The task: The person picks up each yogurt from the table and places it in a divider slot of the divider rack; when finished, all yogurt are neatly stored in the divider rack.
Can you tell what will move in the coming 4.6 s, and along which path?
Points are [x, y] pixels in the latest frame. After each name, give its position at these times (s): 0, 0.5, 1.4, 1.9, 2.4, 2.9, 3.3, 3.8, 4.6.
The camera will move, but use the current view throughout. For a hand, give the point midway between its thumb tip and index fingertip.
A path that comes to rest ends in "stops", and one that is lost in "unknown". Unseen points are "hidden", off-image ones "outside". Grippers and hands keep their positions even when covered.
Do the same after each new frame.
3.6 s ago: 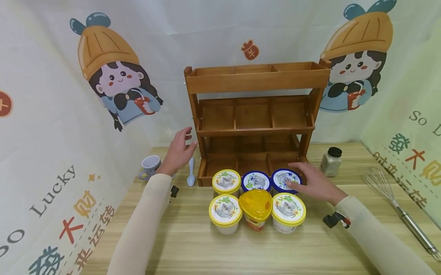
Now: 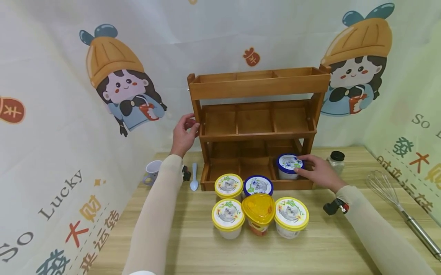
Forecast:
round yogurt cup with yellow-rimmed lid: [291, 217] [291, 217] [291, 217] [291, 217] [296, 210] [297, 191] [291, 174] [277, 161] [256, 160]
right hand: [285, 162] [289, 166] [283, 198] [284, 208] [288, 201] [290, 184] [285, 168] [272, 156] [252, 157]

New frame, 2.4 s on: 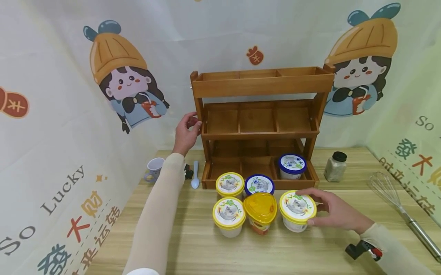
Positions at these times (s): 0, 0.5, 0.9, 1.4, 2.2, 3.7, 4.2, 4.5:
round yogurt cup with yellow-rimmed lid: [297, 210] [299, 191] [293, 173] [279, 160] [258, 159] [253, 167] stops
right hand: [289, 201] [292, 184] [287, 168] [273, 156] [253, 156] [256, 171] [258, 180] [257, 182]

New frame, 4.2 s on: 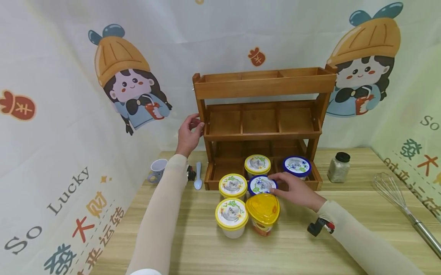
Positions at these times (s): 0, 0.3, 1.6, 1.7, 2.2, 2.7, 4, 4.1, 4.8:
round yogurt cup with blue-rimmed lid: [262, 187] [262, 188] [267, 170] [264, 169] [250, 159] [236, 155] [220, 166] [220, 166] [223, 165]
right hand: [261, 181] [260, 183] [264, 163] [262, 162] [249, 153] [234, 149] [218, 161] [218, 161] [225, 159]

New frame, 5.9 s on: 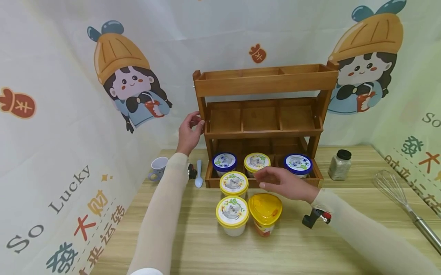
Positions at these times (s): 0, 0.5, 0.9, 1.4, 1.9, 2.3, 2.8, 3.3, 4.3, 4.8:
yogurt cup with triangular yellow lid: [265, 213] [265, 213] [265, 214] [265, 214] [271, 199] [278, 178] [296, 137] [305, 110] [304, 114] [304, 114]
right hand: [249, 178] [254, 192] [257, 196] [258, 197] [263, 183] [272, 165] [289, 130] [298, 109] [296, 114] [302, 127]

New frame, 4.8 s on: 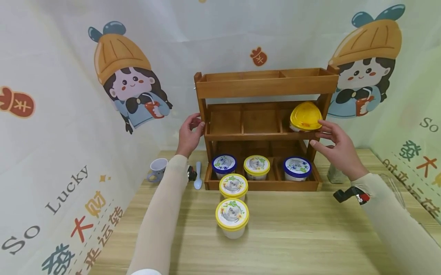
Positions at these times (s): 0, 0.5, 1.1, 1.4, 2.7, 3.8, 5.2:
round yogurt cup with yellow-rimmed lid: [232, 218] [232, 218] [232, 218] [232, 218] [236, 218] [258, 158] [255, 116]
right hand: [302, 131] [297, 140] [287, 143] [265, 163] [234, 203] [257, 149] [251, 117]

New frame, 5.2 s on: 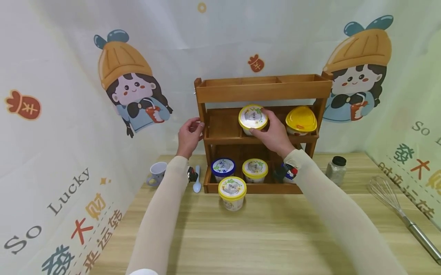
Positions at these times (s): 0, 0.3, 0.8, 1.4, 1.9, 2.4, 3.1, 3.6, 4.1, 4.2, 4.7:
round yogurt cup with yellow-rimmed lid: [232, 192] [232, 192] [232, 192] [232, 192] [232, 192] [232, 192] [230, 193] [230, 186] [229, 167] [229, 163] [226, 142]
right hand: [249, 121] [250, 125] [253, 128] [253, 142] [238, 163] [233, 179] [230, 185] [230, 179] [231, 162] [230, 158] [227, 139]

